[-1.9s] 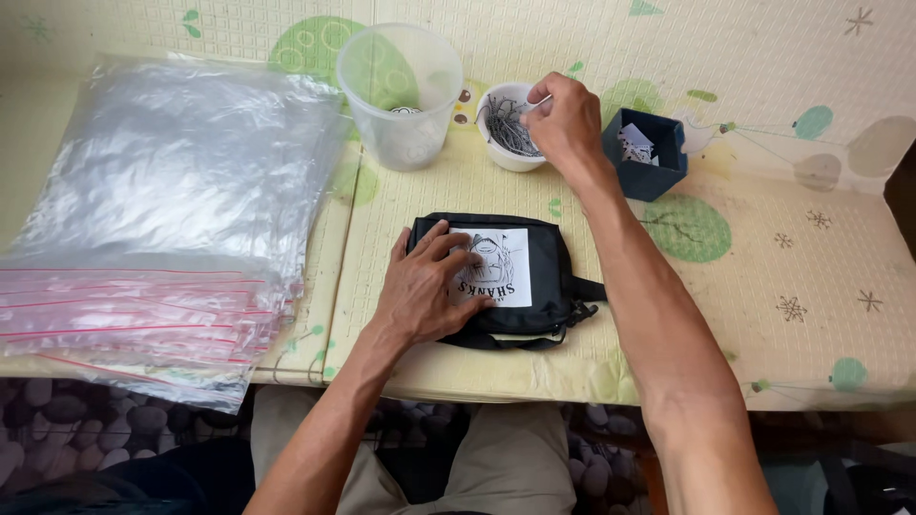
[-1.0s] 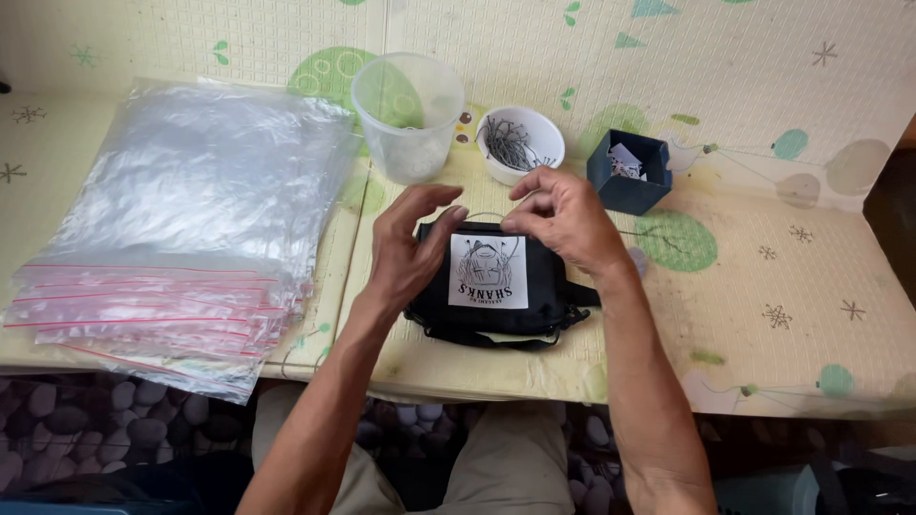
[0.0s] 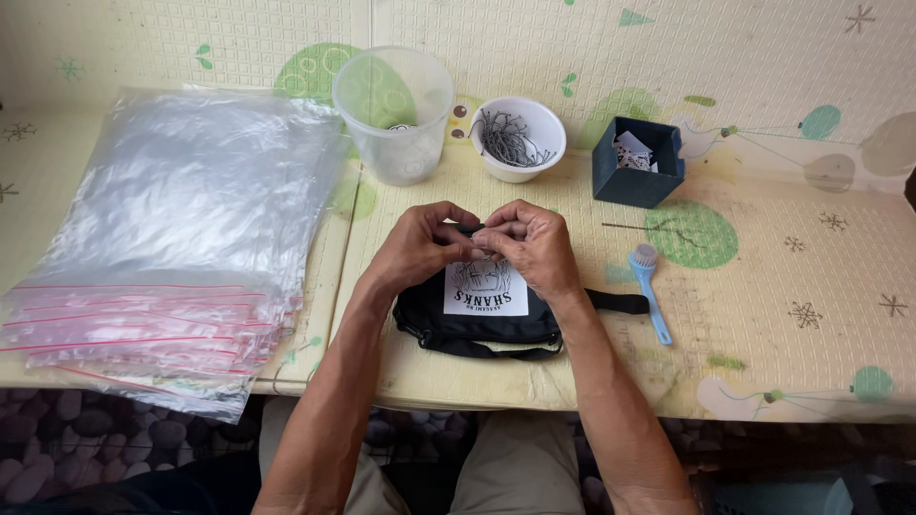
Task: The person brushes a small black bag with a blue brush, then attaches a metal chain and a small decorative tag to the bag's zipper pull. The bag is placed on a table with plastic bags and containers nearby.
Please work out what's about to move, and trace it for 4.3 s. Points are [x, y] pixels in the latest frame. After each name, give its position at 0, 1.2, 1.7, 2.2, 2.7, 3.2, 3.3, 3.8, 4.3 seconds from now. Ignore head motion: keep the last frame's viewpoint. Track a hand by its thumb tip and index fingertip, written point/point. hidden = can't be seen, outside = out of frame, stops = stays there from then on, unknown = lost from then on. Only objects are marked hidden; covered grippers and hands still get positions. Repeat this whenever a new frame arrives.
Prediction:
left hand: [481, 262]/[483, 230] [488, 248]/[487, 216] [487, 247]/[482, 215] [485, 232]/[482, 218] [484, 230]/[476, 231] [479, 233]/[474, 231] [475, 233]/[469, 234] [476, 237]/[475, 241] [479, 241]/[476, 245]
right hand: [477, 235]/[487, 224] [483, 220]/[482, 204] [485, 224]/[482, 227] [488, 223]/[489, 227] [482, 222]/[483, 230] [483, 228]/[478, 224] [481, 231]/[476, 222] [483, 235]/[479, 225] [485, 242]/[481, 228]

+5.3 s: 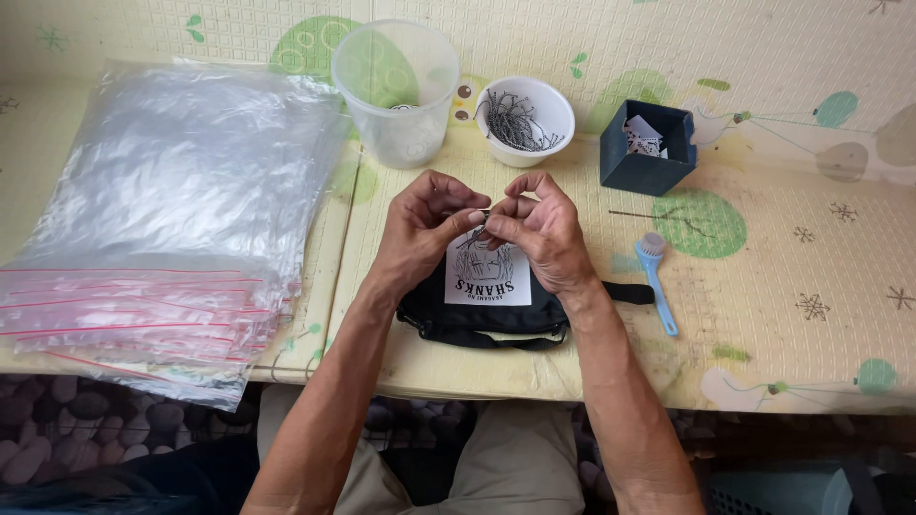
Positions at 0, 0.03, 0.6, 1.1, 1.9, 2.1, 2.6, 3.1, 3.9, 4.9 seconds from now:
short metal ball chain: [478, 229] [478, 229] [487, 225] [476, 220] [546, 277] [565, 312] [566, 347] [566, 341] [566, 333] [558, 330]
left hand: [489, 216]/[473, 195] [489, 218]/[474, 198] [471, 201]/[455, 193] [476, 207]/[457, 202] [538, 269]/[519, 266] [562, 305]/[548, 298] [541, 345]/[547, 325] [546, 338]/[546, 314] [557, 329]/[547, 325] [548, 335]/[549, 327]
right hand: [487, 221]/[508, 192] [486, 221]/[507, 193] [506, 192]/[487, 197] [474, 222]/[480, 210] [550, 280]/[548, 277] [570, 314]/[568, 315] [569, 345]/[570, 349] [569, 342]/[566, 347] [573, 333]/[568, 335] [564, 332]/[561, 329]

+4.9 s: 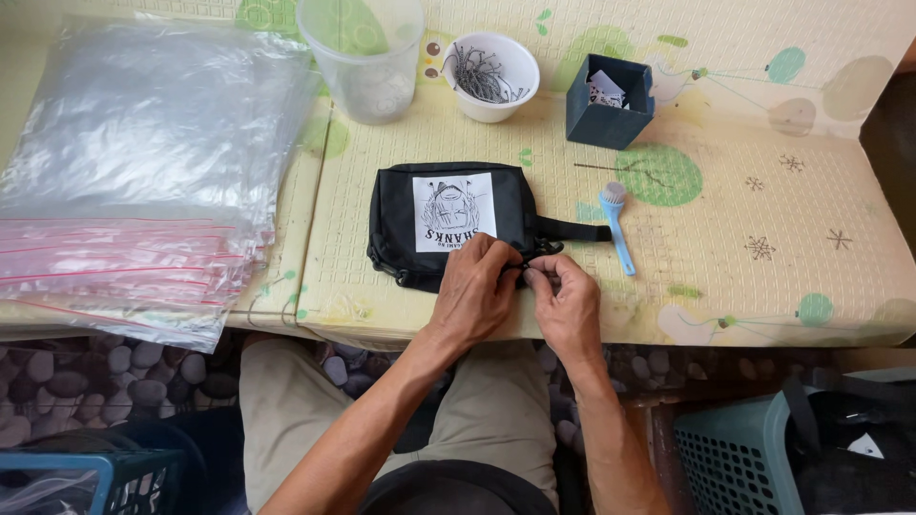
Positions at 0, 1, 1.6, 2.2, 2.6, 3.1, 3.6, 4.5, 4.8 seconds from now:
short metal ball chain: [524, 267] [524, 262] [520, 259] [510, 248] [509, 246] [514, 250] [512, 249] stops
left hand: [514, 272]/[515, 264] [511, 253]/[505, 258] [506, 248]/[501, 255] [504, 247]/[498, 253] [503, 246]/[498, 253] [512, 255]/[514, 238] [508, 247]/[498, 239] [499, 225]/[492, 222] [444, 90]/[437, 87]
right hand: [529, 269]/[526, 267] [535, 263]/[528, 258] [534, 257]/[526, 253] [510, 250]/[513, 240] [512, 249]/[513, 239] [522, 251]/[530, 243] [513, 255]/[520, 256] [515, 239]/[522, 239] [515, 243]/[524, 241]

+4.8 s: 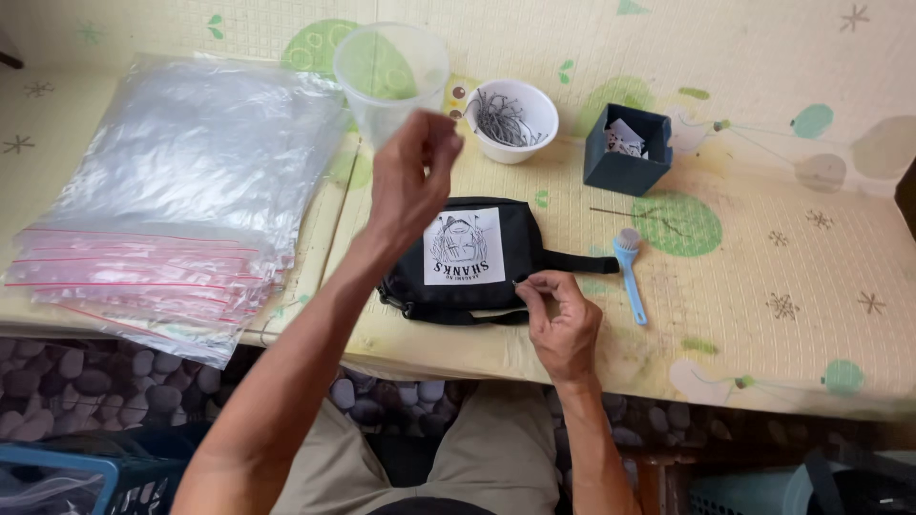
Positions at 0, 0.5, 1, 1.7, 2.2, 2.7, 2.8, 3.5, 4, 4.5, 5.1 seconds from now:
short metal ball chain: [518, 283] [514, 281] [514, 276] [514, 276] [514, 276] [514, 274] [513, 275] [514, 275] [514, 277] [515, 277] [498, 282]
small decorative tag: hidden hidden hidden hidden hidden hidden hidden hidden [386, 87] [394, 39] [471, 249]
left hand: [459, 137]/[453, 133] [386, 90]/[396, 79] [385, 97]/[389, 85] [381, 97]/[385, 100] [402, 99]/[389, 103] [416, 79]/[393, 95] [391, 104]/[382, 103] [376, 105]/[383, 80] [352, 65]/[377, 65] [352, 27]/[367, 4] [471, 246]/[475, 242]
right hand: [521, 285]/[530, 283] [519, 284]/[528, 281] [519, 281]/[528, 277] [521, 280]/[529, 277] [520, 280]/[529, 276] [521, 280]/[529, 276] [520, 280]/[529, 276] [522, 280]/[529, 277] [520, 281]/[529, 279] [521, 281]/[530, 279] [500, 285]/[512, 285]

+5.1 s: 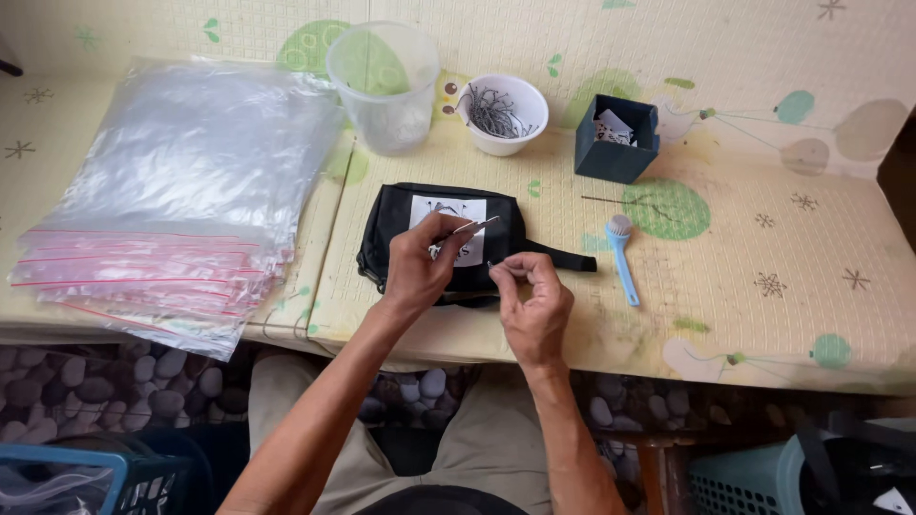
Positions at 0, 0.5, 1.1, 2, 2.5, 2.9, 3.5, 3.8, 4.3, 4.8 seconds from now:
small black bag with white label: [444, 242] [436, 237] [435, 234] [435, 234] [433, 233] [432, 233] [427, 231] stops
short metal ball chain: [491, 265] [492, 254] [491, 255] [490, 260] [488, 260] [484, 263] [486, 276] [491, 284] [485, 269] [482, 262]
small decorative tag: [464, 233] [472, 246] [471, 251] [475, 260] [472, 241] [467, 238] [469, 242] [471, 245] [466, 243] [461, 237]
left hand: [464, 230]/[468, 226] [472, 248]/[471, 246] [474, 251]/[481, 242] [473, 260]/[482, 257] [476, 259]/[488, 250] [475, 261]/[476, 261] [472, 270]/[468, 270] [471, 270]/[467, 271] [471, 269]/[464, 269] [467, 266]/[463, 264]
right hand: [493, 267]/[505, 267] [492, 257]/[505, 257] [494, 259]/[506, 257] [490, 259]/[502, 259] [491, 262]/[500, 259] [486, 264]/[496, 262] [500, 276]/[504, 265] [505, 286]/[505, 277] [500, 270]/[489, 263] [488, 267]/[488, 251]

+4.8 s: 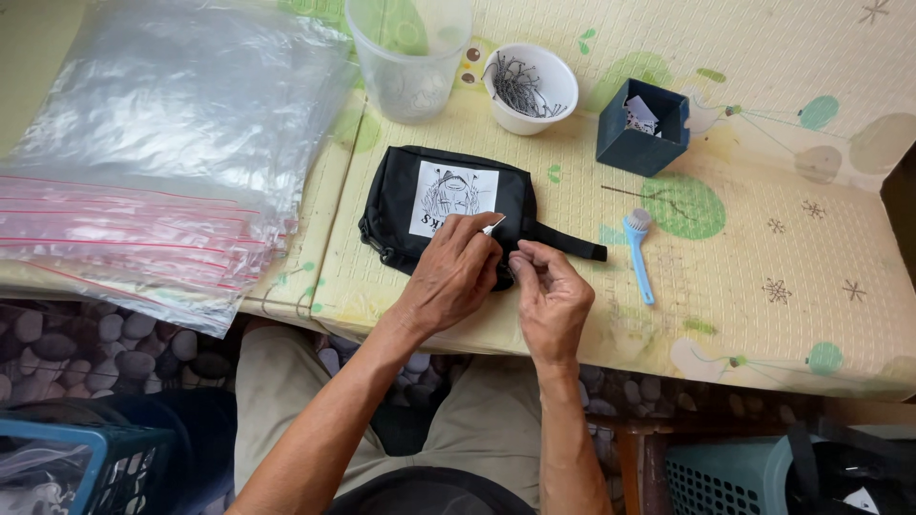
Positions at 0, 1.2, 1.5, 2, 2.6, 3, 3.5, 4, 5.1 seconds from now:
small decorative tag: [491, 225] [493, 227] [492, 224] [489, 221] [491, 221] [495, 224] [498, 226] [499, 226] [504, 248]
left hand: [495, 256]/[491, 254] [496, 255]/[492, 255] [493, 253]/[489, 253] [495, 251]/[490, 248] [502, 249]/[491, 250] [507, 252]/[494, 253] [505, 256]/[498, 256] [495, 256]/[501, 256] [492, 262]/[506, 236]
right hand: [517, 259]/[519, 242] [516, 259]/[515, 263] [502, 260]/[509, 269] [506, 255]/[506, 269] [511, 254]/[512, 263] [512, 256]/[514, 269] [514, 257]/[518, 269] stops

